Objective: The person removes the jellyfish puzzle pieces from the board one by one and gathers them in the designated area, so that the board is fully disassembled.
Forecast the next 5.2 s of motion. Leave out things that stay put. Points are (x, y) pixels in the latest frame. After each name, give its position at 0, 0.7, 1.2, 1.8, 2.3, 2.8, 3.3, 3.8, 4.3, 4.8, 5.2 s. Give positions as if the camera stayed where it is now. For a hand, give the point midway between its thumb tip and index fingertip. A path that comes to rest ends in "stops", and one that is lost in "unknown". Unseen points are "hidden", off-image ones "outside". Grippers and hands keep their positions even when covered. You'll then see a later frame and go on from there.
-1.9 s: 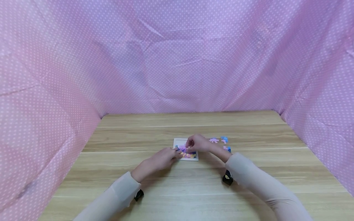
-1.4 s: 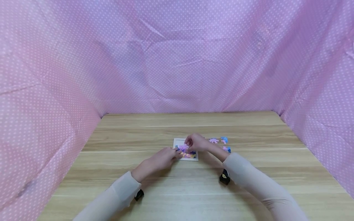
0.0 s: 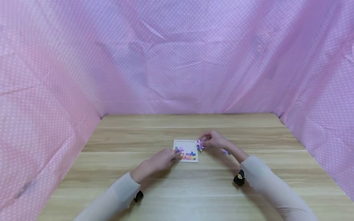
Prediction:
pink and purple puzzle piece: (200, 145) (211, 146) (214, 150) stops
right hand: (200, 143) (211, 146) (214, 150) (215, 148) (205, 146) (191, 148) (180, 148) (177, 148) stops

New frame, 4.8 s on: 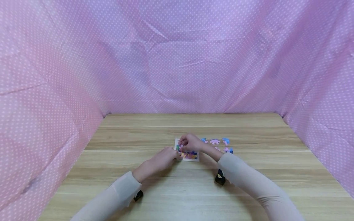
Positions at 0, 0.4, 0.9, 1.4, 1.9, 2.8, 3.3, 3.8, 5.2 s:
green and purple puzzle piece: (181, 148) (181, 148) (182, 147) (191, 145) (202, 146) (207, 150) stops
right hand: (178, 150) (179, 149) (180, 148) (191, 144) (201, 146) (206, 150) (204, 149) (194, 151) (190, 157)

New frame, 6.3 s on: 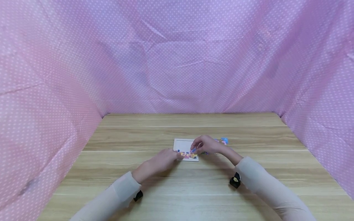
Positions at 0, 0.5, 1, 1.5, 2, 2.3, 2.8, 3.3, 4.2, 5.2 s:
yellow and blue corner puzzle piece: (193, 154) (200, 153) (208, 153) (219, 157) (226, 160) (228, 161) stops
right hand: (192, 153) (199, 151) (208, 150) (220, 154) (227, 157) (228, 159) (225, 153) (215, 151) (190, 151) (184, 157)

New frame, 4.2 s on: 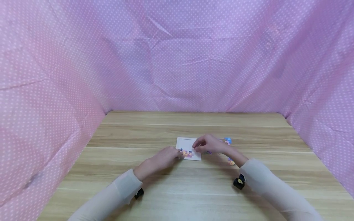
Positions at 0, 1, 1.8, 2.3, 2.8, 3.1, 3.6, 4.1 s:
pink and orange puzzle piece: (188, 154) (188, 154) (198, 151) (210, 155) (217, 159) stops
right hand: (193, 150) (187, 156) (198, 150) (210, 155) (217, 158) (217, 158) (218, 159) (211, 155)

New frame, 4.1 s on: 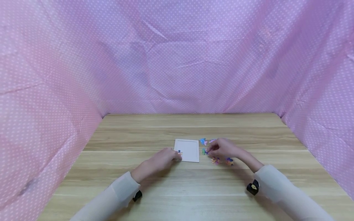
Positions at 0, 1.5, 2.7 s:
orange corner puzzle piece with blue tab: (180, 153) (179, 154) (201, 157)
right hand: (208, 155) (177, 155) (200, 155)

